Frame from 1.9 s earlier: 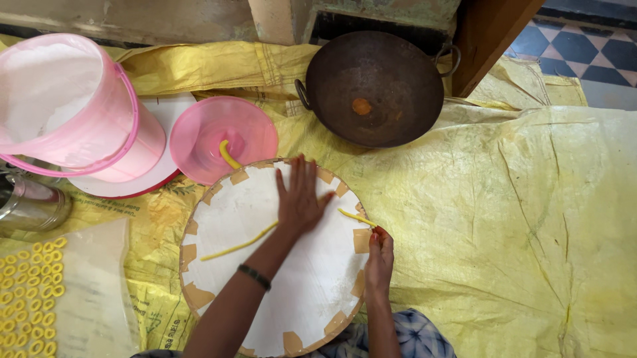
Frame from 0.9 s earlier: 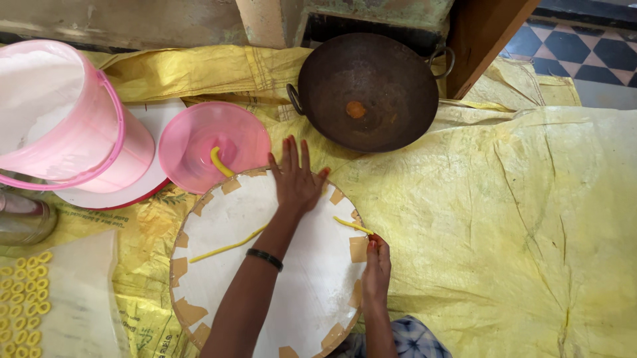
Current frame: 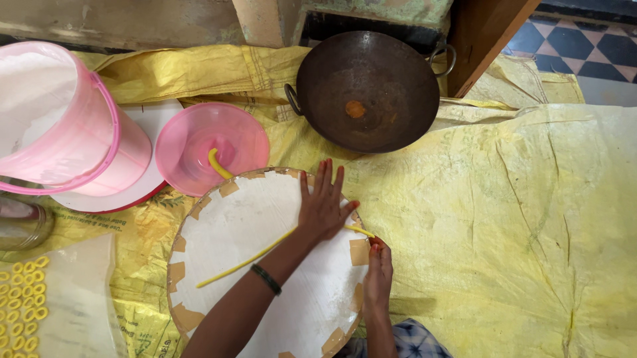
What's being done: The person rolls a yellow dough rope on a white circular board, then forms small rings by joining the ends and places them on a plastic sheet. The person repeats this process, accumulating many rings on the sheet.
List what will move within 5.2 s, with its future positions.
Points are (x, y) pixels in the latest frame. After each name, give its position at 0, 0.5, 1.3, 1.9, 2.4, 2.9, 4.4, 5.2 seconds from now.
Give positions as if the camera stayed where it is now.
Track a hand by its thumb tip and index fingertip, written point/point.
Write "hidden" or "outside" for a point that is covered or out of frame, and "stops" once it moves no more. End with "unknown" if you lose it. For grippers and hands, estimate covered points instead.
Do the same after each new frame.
long yellow dough rope: (274, 246) (271, 226) (265, 216) (252, 239) (257, 236) (257, 235) (265, 235) (273, 241)
left hand: (358, 201)/(339, 166) (353, 182)/(332, 151) (244, 173)/(223, 150) (164, 257)/(157, 234) (250, 255)/(214, 228) (221, 271)/(205, 246) (251, 238)/(228, 202) (255, 246)/(233, 212)
right hand: (376, 245)/(370, 237) (378, 247)/(372, 237) (378, 248)/(372, 238) (381, 250)/(379, 242) (383, 251)/(384, 242) (390, 253)/(402, 242) (387, 253)/(394, 242) (388, 252)/(393, 242)

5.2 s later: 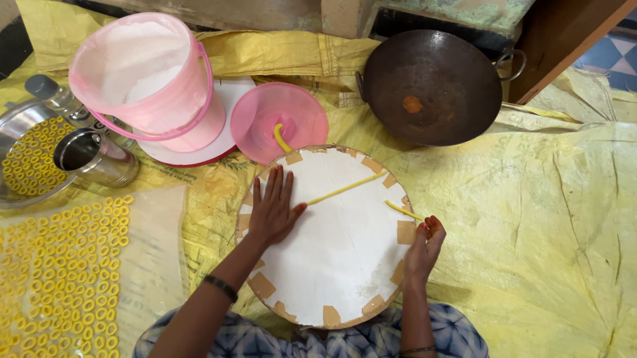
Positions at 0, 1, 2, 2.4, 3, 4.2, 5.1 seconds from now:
long yellow dough rope: (323, 197) (310, 222) (311, 193) (318, 195) (319, 189) (301, 190) (316, 202)
left hand: (304, 203)/(288, 171) (367, 200)/(349, 166) (373, 146)/(348, 120) (388, 160)/(368, 130) (403, 159)/(383, 128) (373, 146)/(353, 116) (385, 193)/(369, 155)

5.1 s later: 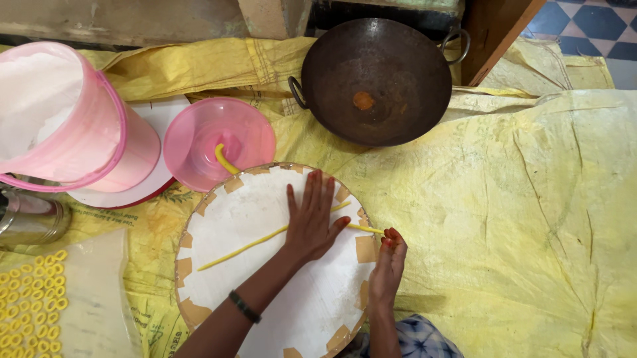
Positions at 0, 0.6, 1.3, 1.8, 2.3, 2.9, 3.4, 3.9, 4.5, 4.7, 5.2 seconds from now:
long yellow dough rope: (274, 235) (267, 231) (270, 216) (270, 216) (267, 237) (268, 238) (256, 216) (262, 236) (262, 236) (262, 236) (257, 245)
left hand: (347, 217)/(326, 176) (328, 196)/(305, 162) (349, 165)/(323, 136) (357, 163)/(331, 134) (329, 221)/(307, 184) (333, 223)/(312, 184) (307, 169)/(277, 144) outside/(475, 357) outside (174, 332)/(160, 300) (194, 271)/(191, 261)
right hand: (390, 242)/(391, 230) (390, 242)/(391, 230) (392, 241)/(391, 229) (392, 242)/(391, 229) (392, 242)/(392, 230) (392, 242)/(391, 231) (394, 241)/(393, 230) (388, 241)/(389, 232) (382, 267)/(394, 254) (353, 286)/(363, 269) (294, 263)/(294, 253)

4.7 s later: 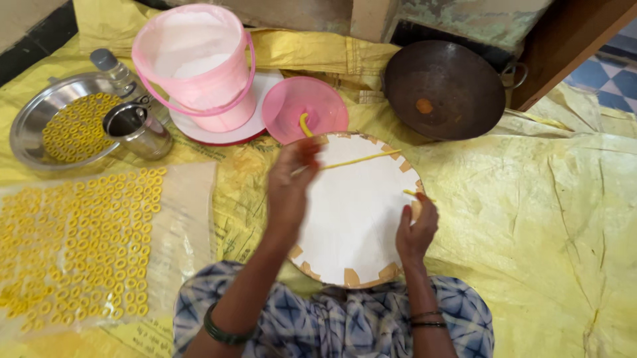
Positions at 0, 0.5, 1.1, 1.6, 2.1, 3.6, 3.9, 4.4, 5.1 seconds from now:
left hand: (320, 162)/(316, 140) (288, 176)/(287, 168) (295, 174)/(294, 171) (320, 187)/(323, 186) (324, 190)/(327, 184) (327, 180)/(333, 180) (332, 183)/(337, 181) (326, 188)/(335, 179) (327, 184)/(329, 178)
right hand: (408, 207)/(417, 196) (365, 183)/(365, 176) (359, 182)/(358, 175) (334, 190)/(334, 174) (334, 191)/(334, 175) (333, 188)/(335, 182) (334, 191)/(336, 182) stops

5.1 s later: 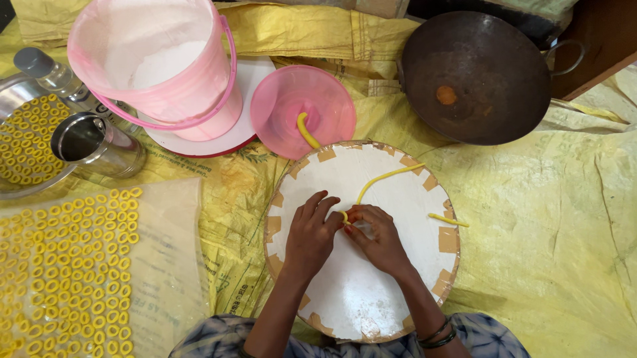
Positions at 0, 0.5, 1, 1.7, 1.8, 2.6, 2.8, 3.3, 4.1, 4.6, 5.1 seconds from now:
long yellow dough rope: (362, 190) (361, 190) (363, 191) (366, 190) (369, 185) (380, 183) (380, 184) (383, 186) (391, 179) (391, 187) (391, 190)
small yellow dough ring: (342, 217) (337, 209) (310, 194) (307, 199) stops
left hand: (337, 223)/(339, 216) (333, 211)/(336, 208) (313, 200)/(309, 195) (331, 224)/(331, 211) (347, 238)/(343, 216) (351, 219)/(355, 220) (348, 215)/(355, 214) (361, 221)/(362, 224) (357, 193)/(362, 197) (359, 192)/(366, 195) (365, 196)/(368, 192)
right hand: (346, 228)/(348, 222) (352, 218)/(348, 211) (352, 220)/(348, 212) (394, 203)/(396, 198) (378, 213)/(378, 206) (366, 220)/(360, 208) (368, 215)/(364, 205) (372, 209)/(368, 200) (364, 211)/(363, 202) (370, 210)/(368, 207) (368, 215)/(366, 210)

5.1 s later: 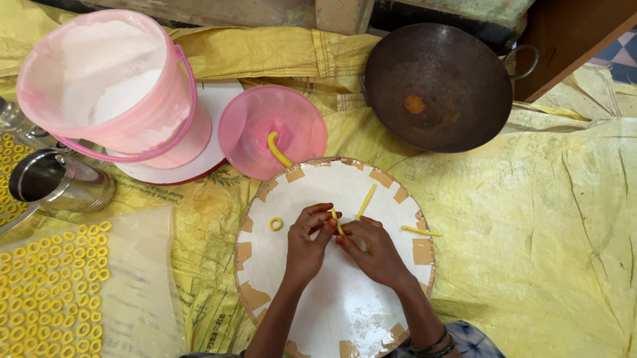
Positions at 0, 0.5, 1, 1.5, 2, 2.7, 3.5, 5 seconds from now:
long yellow dough rope: (361, 211) (362, 214) (365, 210) (365, 214) (363, 216) (363, 218) (357, 228) (358, 218)
small yellow dough ring: hidden (338, 223) (329, 216) (323, 212) (286, 194) (278, 196) (270, 199) (270, 199)
left hand: (334, 220)/(339, 215) (336, 235)/(336, 223) (331, 222)/(332, 217) (324, 222)/(328, 217) (290, 202)/(286, 196) (276, 207)/(278, 202) (298, 224)/(304, 210) (339, 225)/(350, 234)
right hand: (339, 239)/(338, 233) (344, 241)/(339, 239) (355, 225)/(347, 228) (336, 240)/(334, 228) (338, 240)/(336, 231) (339, 241)/(337, 232) (358, 242)/(351, 230) (373, 215)/(369, 211)

